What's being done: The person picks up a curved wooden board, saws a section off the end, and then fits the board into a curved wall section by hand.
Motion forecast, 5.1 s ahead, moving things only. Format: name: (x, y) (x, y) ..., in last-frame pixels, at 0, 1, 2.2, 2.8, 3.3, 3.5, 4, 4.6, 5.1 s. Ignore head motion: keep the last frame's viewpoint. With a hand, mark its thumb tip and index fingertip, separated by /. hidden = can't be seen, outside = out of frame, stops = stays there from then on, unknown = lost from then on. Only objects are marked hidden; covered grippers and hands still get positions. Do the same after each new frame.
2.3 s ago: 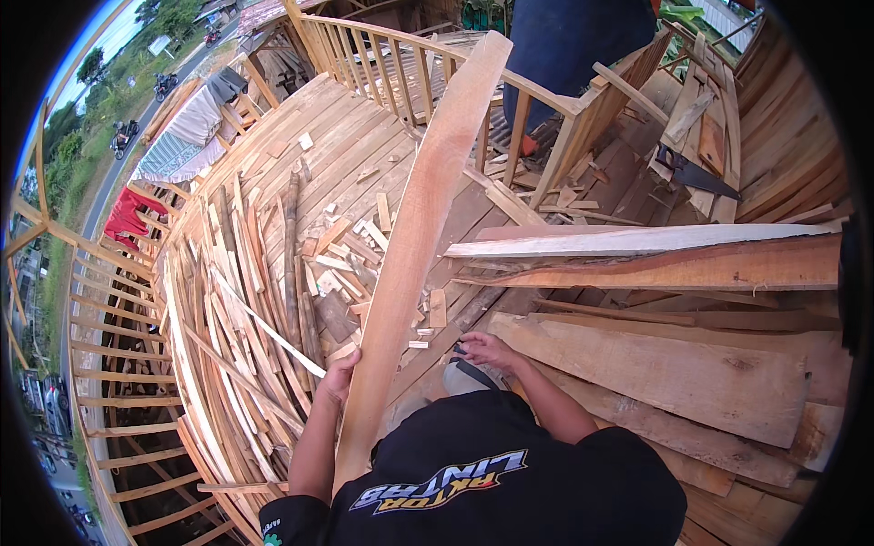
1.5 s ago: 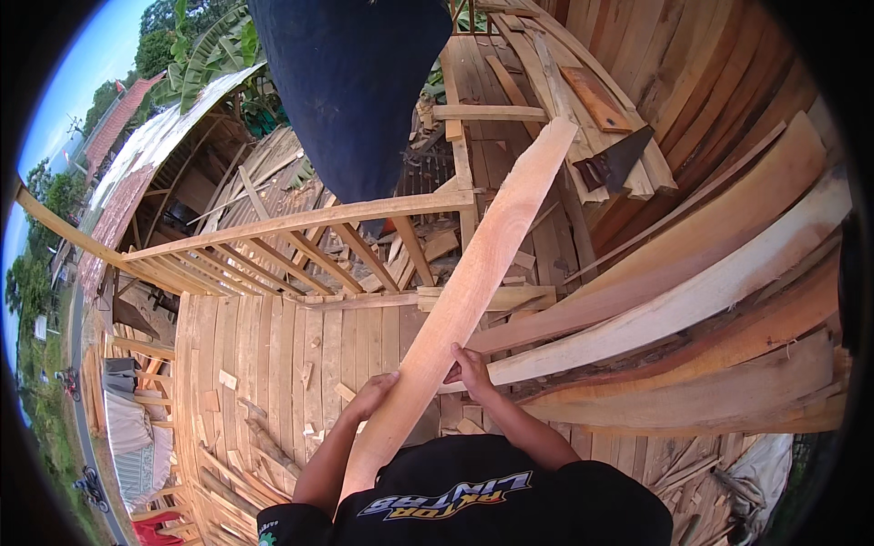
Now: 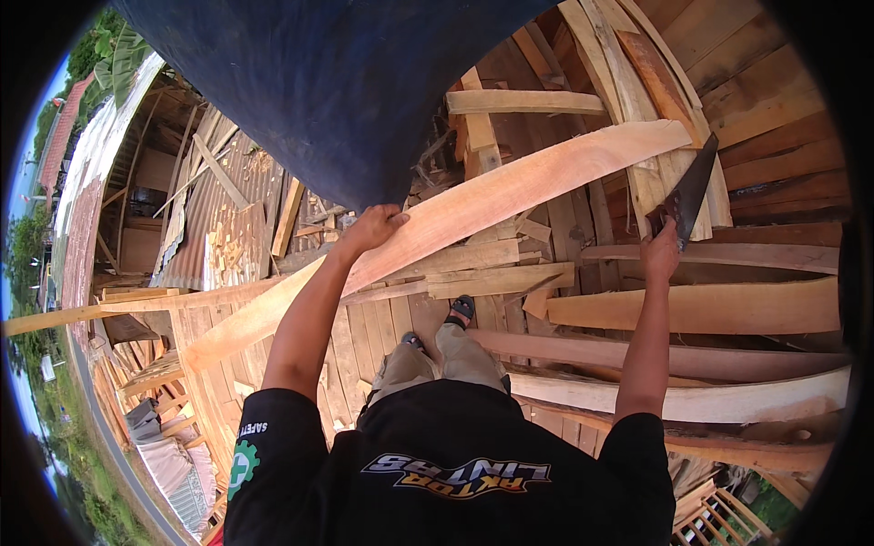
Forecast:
long pale wooden board: (430, 225) (393, 241) (386, 244) stops
hand saw with dark handle: (688, 195) (721, 261) (555, 293) (544, 295) (539, 289) (541, 281) (543, 279) (544, 272) (546, 267)
left hand: (405, 216)/(393, 222) (379, 229)/(365, 239) (362, 218)/(371, 217) (325, 205)/(345, 202) (357, 280)/(358, 266) (376, 310)/(379, 298) (389, 316)/(392, 304) (396, 315)/(399, 303) (372, 299)/(364, 279)
right hand: (651, 236)/(665, 219) (681, 321)/(675, 328) (553, 421)/(542, 424) (554, 413)/(543, 419) (552, 410)/(545, 417) (550, 407)/(546, 414) (547, 400)/(546, 406) (551, 396)/(548, 402) (553, 394)/(549, 399)

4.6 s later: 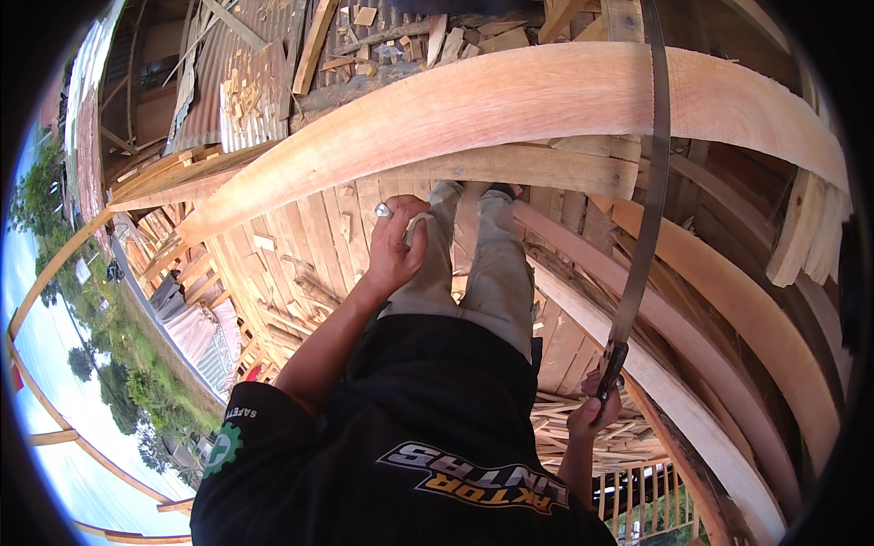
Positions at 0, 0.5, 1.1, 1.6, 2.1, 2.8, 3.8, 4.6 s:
long pale wooden board: (417, 116) (417, 116) (346, 145) (349, 144) (349, 140) (348, 129) (337, 137) (332, 139)
hand saw with dark handle: (653, 218) (658, 213) (668, 217) (628, 276) (506, 264) (482, 274) (490, 271) (482, 274)
left hand: (420, 221)/(427, 207) (385, 196)/(371, 171) (411, 114)/(383, 70) (429, 93)/(413, 84) (432, 82)/(417, 76) (422, 78)/(412, 74) (418, 73)/(414, 74) (418, 72)/(411, 74)
right hand: (596, 400)/(589, 389) (599, 398)/(592, 385) (588, 399)/(586, 387) (553, 430)/(543, 423) (488, 416)/(489, 416) (475, 393)/(482, 397) (480, 398)/(483, 400) (467, 401)/(473, 401)

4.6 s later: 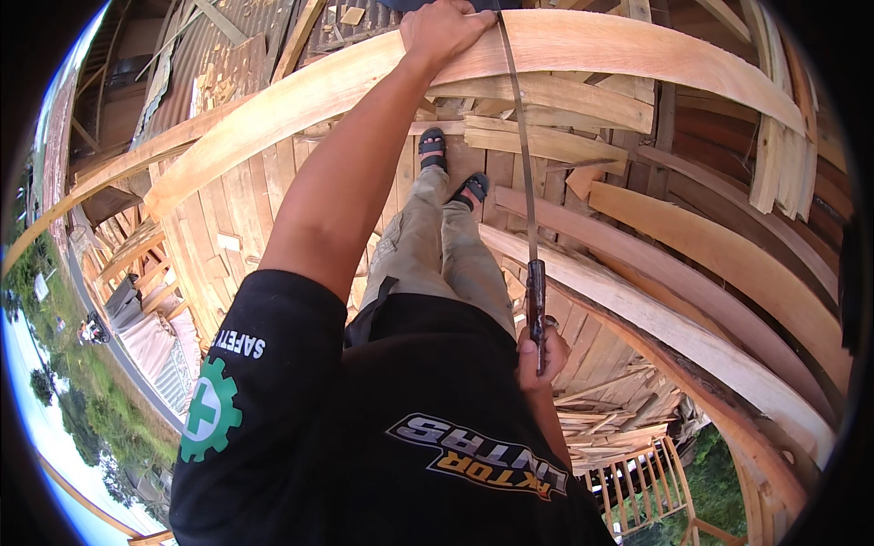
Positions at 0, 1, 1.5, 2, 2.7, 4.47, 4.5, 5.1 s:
hand saw with dark handle: (529, 198) (531, 196) (529, 199) (531, 190) (532, 183) (533, 184) (531, 174) (517, 96)
right hand: (523, 339)/(524, 343) (524, 342)/(525, 345) (522, 347)/(522, 352) (528, 335)/(526, 343) (529, 335)/(527, 343) (531, 329)/(536, 348) (532, 328)/(537, 347) (525, 238)/(527, 265)

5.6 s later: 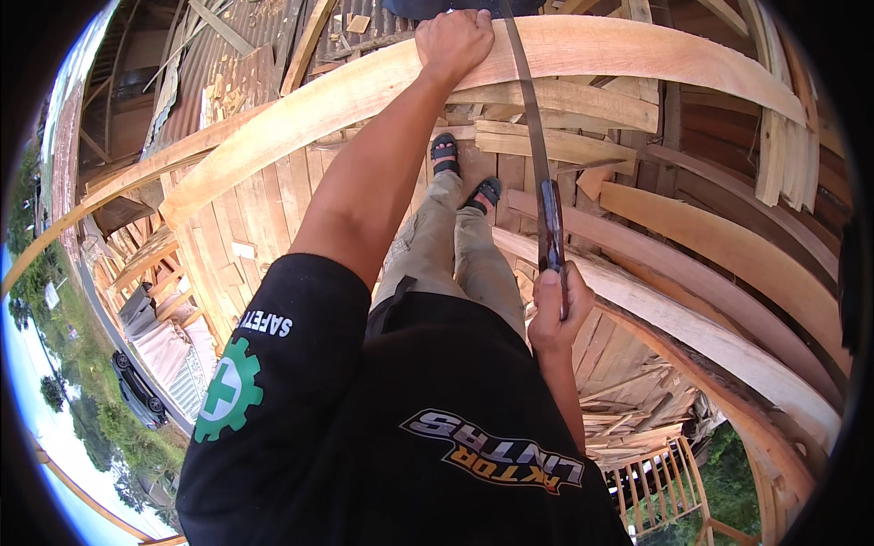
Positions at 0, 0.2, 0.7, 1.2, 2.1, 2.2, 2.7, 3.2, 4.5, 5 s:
hand saw with dark handle: (535, 130) (544, 160) (535, 110) (533, 95) (535, 119) (546, 179) (546, 183) (542, 150) (542, 160) (535, 116)
right hand: (546, 268)/(551, 293) (553, 308)/(554, 328) (548, 236)/(551, 263) (544, 213)/(551, 244) (550, 254)/(551, 276) (554, 322)/(550, 334) (551, 324)/(552, 344) (550, 290)/(553, 315) (553, 302)/(557, 322) (553, 256)/(556, 277)

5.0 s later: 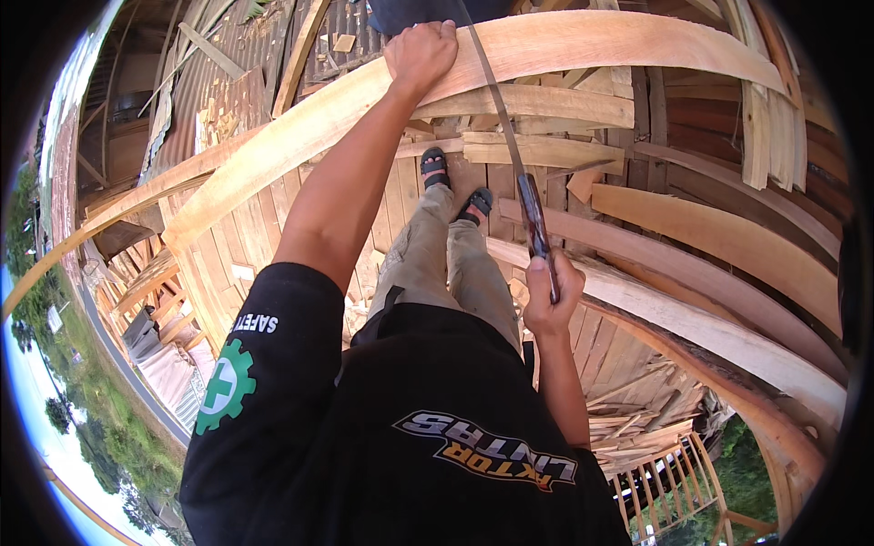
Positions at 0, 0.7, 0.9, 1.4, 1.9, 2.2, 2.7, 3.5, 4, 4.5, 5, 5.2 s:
long pale wooden board: (366, 90) (370, 115) (370, 109) (381, 97) (375, 95) (381, 101) (377, 97) (383, 104) (377, 97) (369, 93) (369, 92) (367, 101)
hand saw with dark handle: (505, 123) (500, 134) (500, 128) (533, 208) (527, 155) (527, 153) (525, 146) (535, 207) (532, 182) (529, 207) (525, 167) (529, 220)
left hand: (448, 24)/(444, 38) (462, 47)/(451, 63) (466, 43)/(455, 62) (476, 34)/(464, 48) (470, 27)/(459, 42) (480, 36)/(468, 49) (473, 27)/(463, 40) (478, 38)/(465, 53) (472, 29)/(462, 48) (464, 19)/(452, 33) (464, 16)/(454, 33) (464, 27)/(454, 40)
right hand: (533, 259)/(540, 280) (528, 266)/(529, 287) (526, 268)/(524, 287) (533, 350)/(540, 366) (530, 302)/(540, 324) (538, 293)/(544, 315) (538, 283)/(545, 305) (542, 348)/(548, 365) (538, 330)/(544, 346) (534, 349)/(543, 367) (526, 305)/(534, 325) (533, 356)/(540, 372)

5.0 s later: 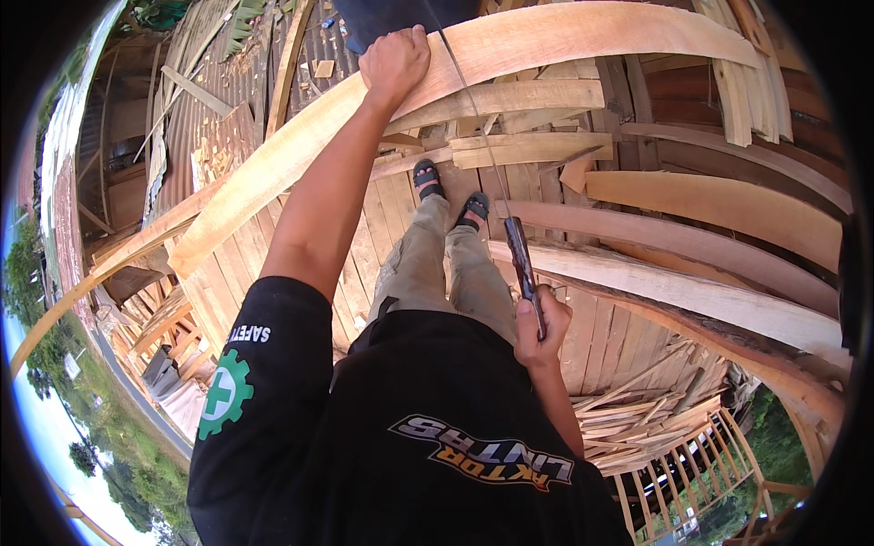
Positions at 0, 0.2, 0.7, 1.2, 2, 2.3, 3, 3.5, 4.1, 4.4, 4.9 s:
long pale wooden board: (344, 115) (344, 123) (346, 117) (308, 145) (310, 157) (315, 162) (358, 161) (355, 226) (373, 251) (372, 258) (335, 262)
pale board piece with tapered end: hidden hidden hidden (612, 37) (612, 37) (612, 37) (612, 37) (612, 37) (612, 37) (608, 32) (634, 95)
hand saw with dark handle: (492, 161) (505, 213) (510, 215) (520, 232) (527, 271) (527, 263) (800, 244) hidden hidden hidden hidden
left hand: (420, 28)/(415, 45) (423, 37)/(417, 52) (424, 35)/(419, 56) (406, 20)/(401, 39) (404, 31)/(396, 51) (417, 47)/(409, 65) (320, 72)/(335, 96) (238, 210)/(282, 216) (268, 228)/(307, 246) (271, 224)/(312, 245) (250, 221)/(277, 247)
right hand: (520, 297)/(531, 317) (534, 348)/(545, 363) (532, 352)/(542, 367) (542, 375)/(554, 386) (541, 411)/(558, 423) (539, 380)/(551, 395) (704, 256)/(697, 267) (747, 94)/(751, 105) (715, 90)/(728, 94) (618, 38)/(608, 45) (581, 114)/(571, 116)

